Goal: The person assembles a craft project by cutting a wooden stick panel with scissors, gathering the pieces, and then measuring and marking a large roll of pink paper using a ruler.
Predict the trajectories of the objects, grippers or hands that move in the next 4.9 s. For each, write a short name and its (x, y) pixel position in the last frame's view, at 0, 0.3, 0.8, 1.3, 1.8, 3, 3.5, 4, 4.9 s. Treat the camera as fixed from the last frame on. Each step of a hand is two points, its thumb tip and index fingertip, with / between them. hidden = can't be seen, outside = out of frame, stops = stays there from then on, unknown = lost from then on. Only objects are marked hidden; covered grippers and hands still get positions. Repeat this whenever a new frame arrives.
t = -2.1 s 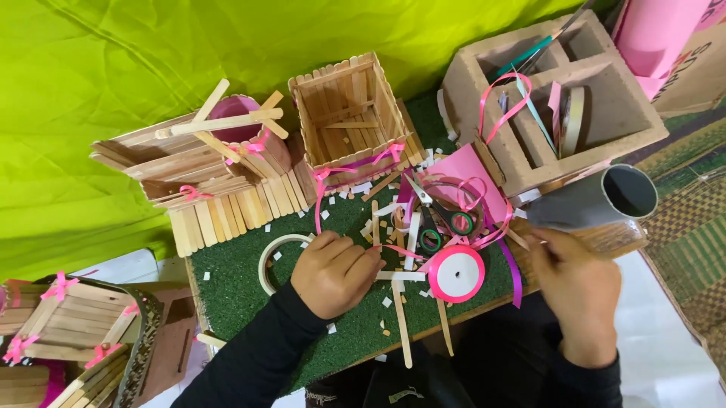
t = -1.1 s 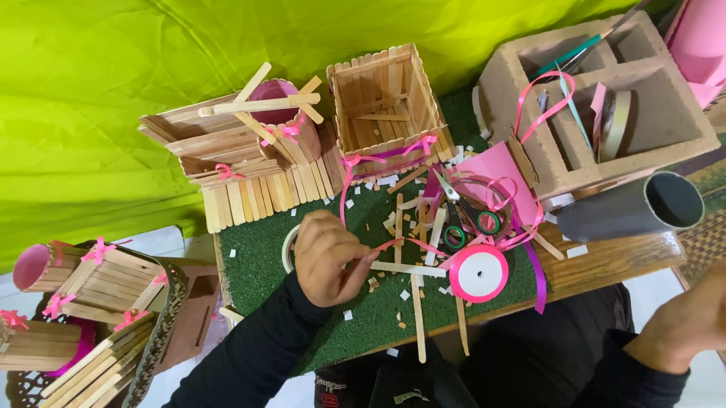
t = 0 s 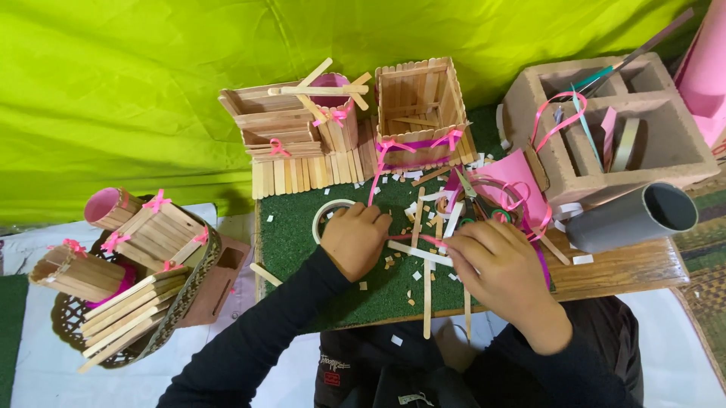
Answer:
white tape roll: (338, 224) (341, 228) (340, 227) (355, 225) (404, 231) (401, 229) (401, 229) (401, 229) (380, 220)
thin pink ribbon strip: (373, 190) (372, 199) (376, 210) (480, 188) (473, 201) (473, 201) (473, 201) (473, 201) hidden
left hand: (385, 234)/(385, 217) (375, 254)/(374, 232) (355, 250)/(354, 242) (362, 256)/(367, 241) (416, 258)/(407, 234) (385, 189)/(374, 170) (359, 195)/(354, 193) (350, 266)/(347, 256) (375, 244)/(380, 239)
right hand: (449, 243)/(448, 241) (397, 230)/(396, 228) (409, 231)/(408, 225) (498, 220)/(499, 215) (457, 173)/(472, 129) (453, 157)/(460, 114) (477, 154)/(485, 102) (480, 236)/(477, 207) (479, 234)/(474, 223)

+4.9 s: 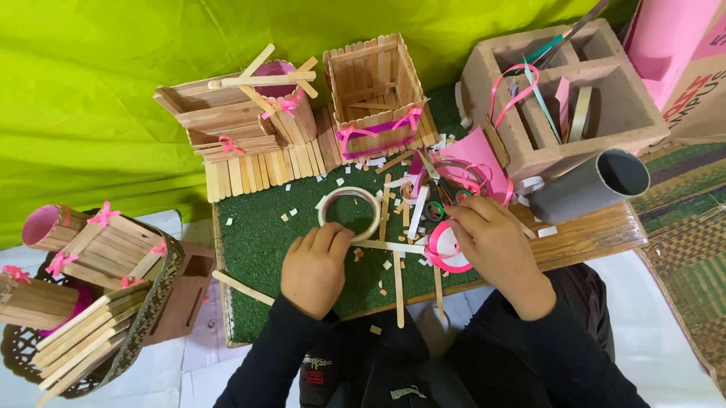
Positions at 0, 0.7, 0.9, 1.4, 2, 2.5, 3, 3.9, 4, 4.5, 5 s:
white tape roll: (349, 214) (394, 225) (403, 220) (393, 216) (393, 216) (393, 216) (403, 219) (397, 221) (399, 221) (398, 221) (389, 219)
green and black scissors: (439, 189) (446, 178) (453, 165) (454, 179) stops
left hand: (346, 239)/(351, 234) (377, 249)/(389, 245) (393, 245)/(402, 229) unknown
right hand: (452, 220)/(445, 209) (439, 181)/(453, 164) (449, 169)/(457, 151) (467, 178)/(468, 165) (459, 189)/(461, 180) (486, 161)/(487, 151) (464, 232)/(461, 219) (487, 183)/(489, 169) (483, 188)/(484, 174) (444, 210)/(444, 202) (435, 219)/(446, 226)

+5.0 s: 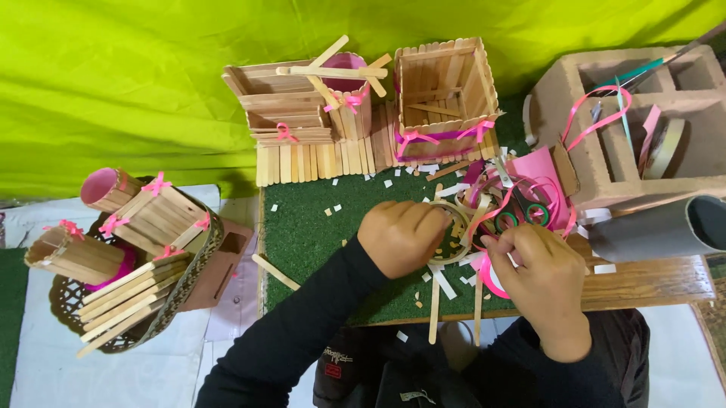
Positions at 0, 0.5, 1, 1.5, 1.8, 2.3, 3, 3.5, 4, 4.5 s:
pack of wooden craft sticks: (133, 313) (133, 313) (133, 313) (146, 302) (138, 301) (117, 314) (93, 320) (150, 278) (390, 190) (426, 208)
left hand: (443, 212)/(438, 218) (305, 265)/(295, 268) (120, 306)/(104, 286) (147, 270)/(147, 258) (142, 305)/(130, 291) (124, 316)/(111, 319) (62, 316)/(52, 316) (118, 285)/(90, 269) (341, 176)/(359, 170) (384, 185)/(404, 170)
right hand: (489, 238)/(502, 248) (479, 245)/(496, 257) (463, 240)/(487, 256) (468, 244)/(495, 259) (470, 248)/(498, 269) (463, 253)/(490, 274) (460, 253)/(484, 268) (457, 258)/(473, 270) (563, 240)/(576, 232) (510, 226)/(522, 207)

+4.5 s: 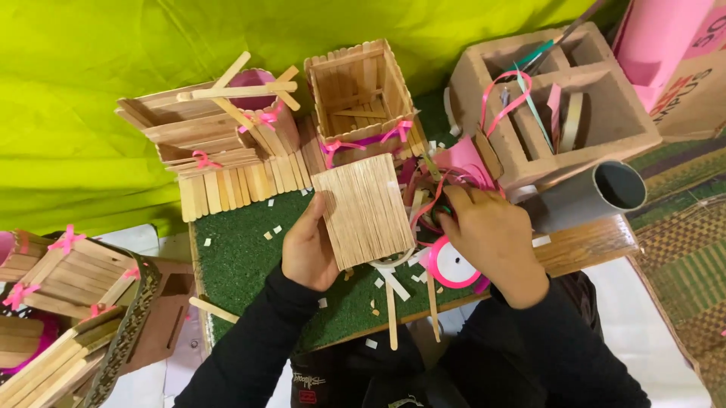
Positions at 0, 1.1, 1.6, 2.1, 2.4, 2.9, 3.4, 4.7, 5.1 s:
green and black scissors: (445, 190) hidden hidden (439, 302) (425, 296) (420, 287) (415, 284) (420, 279) (433, 267)
pack of wooden craft sticks: (363, 212) (367, 227) (371, 225) (365, 222) (358, 225) (369, 238) stops
left hand: (317, 197)/(338, 178) (341, 206)/(366, 202) (351, 210)/(364, 196) (334, 208)/(353, 204) (333, 219)/(353, 208) (355, 243)/(369, 221) (363, 249)/(377, 224) (370, 246)/(375, 219) (366, 244)/(371, 216)
right hand: (446, 212)/(454, 193) (562, 99)/(561, 97) (609, 144)/(606, 111) (488, 320)/(415, 324) (471, 315)/(401, 320) (449, 317)/(407, 290) (405, 331)/(439, 292) (413, 309)/(449, 290) (456, 287)/(465, 282)

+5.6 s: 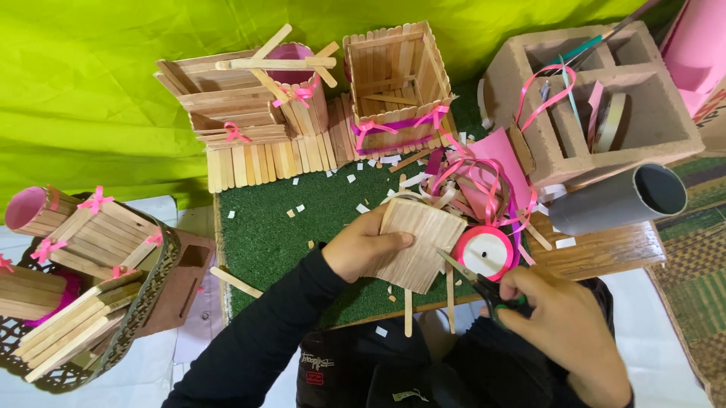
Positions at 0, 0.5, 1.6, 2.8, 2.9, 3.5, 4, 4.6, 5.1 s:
green and black scissors: (479, 282) (493, 231) (498, 203) stops
pack of wooden craft sticks: (415, 244) (403, 221) (405, 223) (412, 226) (412, 224) (408, 225) (407, 221) (404, 220) (399, 215)
left hand: (405, 240)/(416, 211) (394, 218)/(400, 201) (397, 201)/(396, 193) (419, 222)/(402, 225) (419, 219)/(405, 224) (419, 223)/(408, 223) (401, 219)/(394, 236) (379, 194)/(374, 201) (372, 187)/(369, 194)
right hand: (505, 314)/(510, 294) (511, 269)/(520, 243) (429, 241)/(433, 188) (424, 244)/(429, 198) (423, 242)/(427, 198) (422, 237)/(412, 199) (427, 220)/(419, 204) (418, 222)/(428, 178) (386, 237)/(421, 169)

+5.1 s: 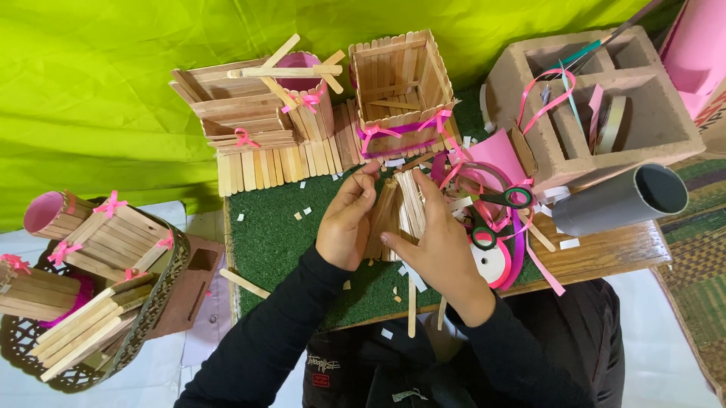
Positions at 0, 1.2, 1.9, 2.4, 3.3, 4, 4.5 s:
pack of wooden craft sticks: (397, 215) (423, 219) (430, 228) (438, 226) (489, 215) (349, 226) (357, 224)
left hand: (370, 188)/(367, 195) (371, 189)/(377, 191) (370, 189)/(377, 194) (419, 228)/(410, 216) (390, 237)/(389, 231) (362, 265)/(339, 185) (372, 254)/(353, 191)
right hand: (385, 237)/(417, 170) (417, 234)/(458, 159) (406, 218)/(452, 160) (417, 217)/(460, 152) (461, 210)/(534, 142) (318, 264)/(364, 173) (319, 260)/(358, 195)

